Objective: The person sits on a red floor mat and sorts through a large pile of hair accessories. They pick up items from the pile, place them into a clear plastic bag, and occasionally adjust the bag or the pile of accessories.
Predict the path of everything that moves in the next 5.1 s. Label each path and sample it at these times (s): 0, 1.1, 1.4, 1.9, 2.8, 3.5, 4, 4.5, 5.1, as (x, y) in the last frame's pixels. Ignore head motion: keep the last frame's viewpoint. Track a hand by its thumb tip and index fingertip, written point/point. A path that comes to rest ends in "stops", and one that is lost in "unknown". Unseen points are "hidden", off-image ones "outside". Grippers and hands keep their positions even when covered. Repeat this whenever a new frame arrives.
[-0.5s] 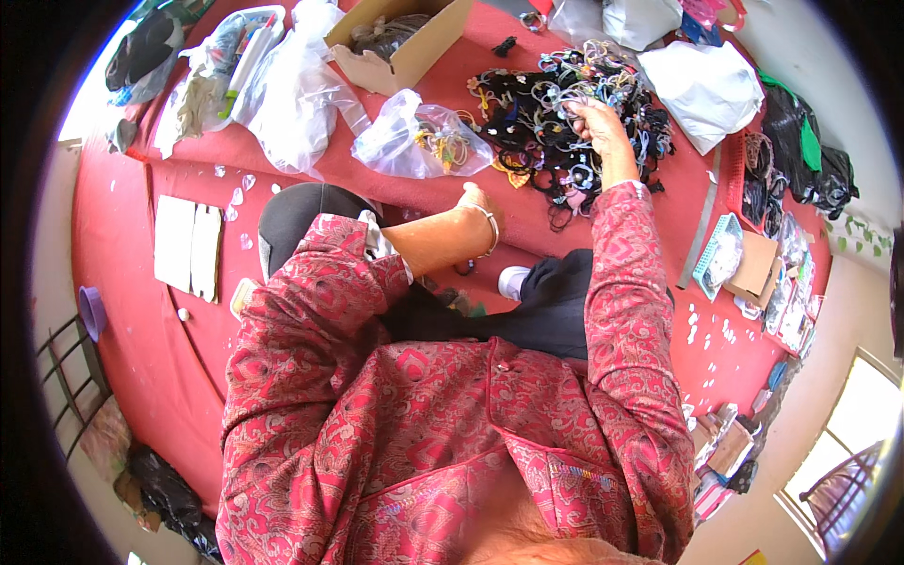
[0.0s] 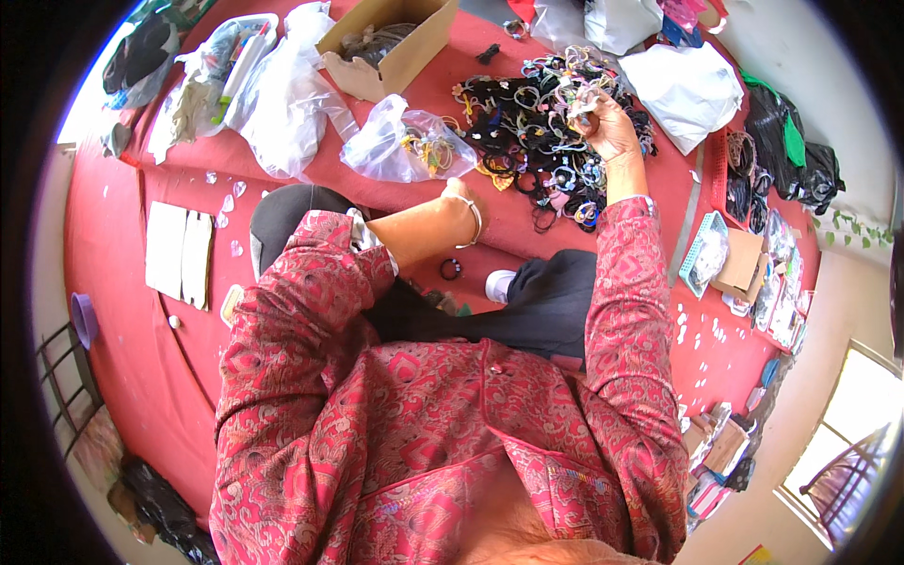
clear plastic bag of hair ties: (407, 147) (421, 149) (412, 160) (414, 148) (418, 132) (426, 144) (433, 153) (433, 139) (432, 141)
bunch of pale hair ties with charms: (583, 107) (481, 118) (417, 137) hidden hidden hidden hidden hidden hidden
left hand: (457, 230)/(457, 223) (385, 121)/(386, 119) (369, 128)/(378, 93) (364, 120)/(365, 109) (347, 79)/(351, 61) (400, 94)/(398, 76) (412, 108)/(388, 59) (388, 82)/(356, 59) (398, 81)/(362, 57)
right hand: (588, 95)/(583, 90) (485, 99)/(468, 112) (410, 127)/(403, 127) (452, 135)/(478, 150) (466, 89)/(458, 89) (478, 109)/(466, 116) (571, 150)/(571, 129) (591, 139)/(588, 145) (616, 147)/(623, 150)

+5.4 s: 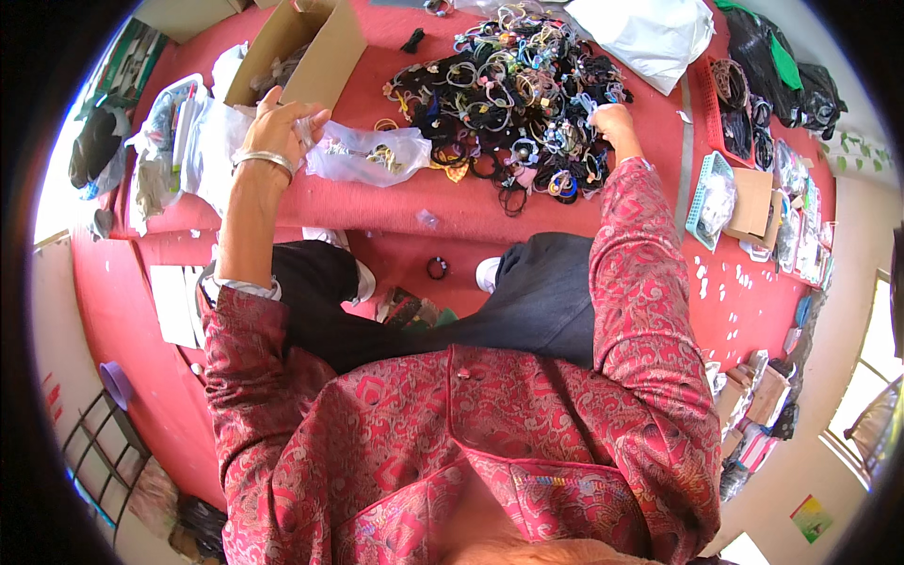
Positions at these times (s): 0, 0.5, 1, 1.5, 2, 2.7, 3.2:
clear plastic bag of hair ties: (366, 154) (362, 162) (358, 168) (353, 167) (334, 140) (321, 152) (327, 147)
bunch of light blue-gray hair ties: (596, 119) (589, 74) (384, 104) hidden hidden hidden hidden
left hand: (303, 110)/(273, 94) (307, 110)/(275, 94) (318, 123)/(274, 99) (311, 123)/(267, 97) (254, 129)/(246, 113) (268, 120)/(267, 109) (273, 122)/(278, 104)
right hand: (589, 116)/(592, 114) (605, 78)/(597, 72) (398, 97)/(393, 100) (371, 119)/(367, 109) (417, 75)/(410, 75) (427, 185)/(430, 184) (397, 182)/(412, 191)

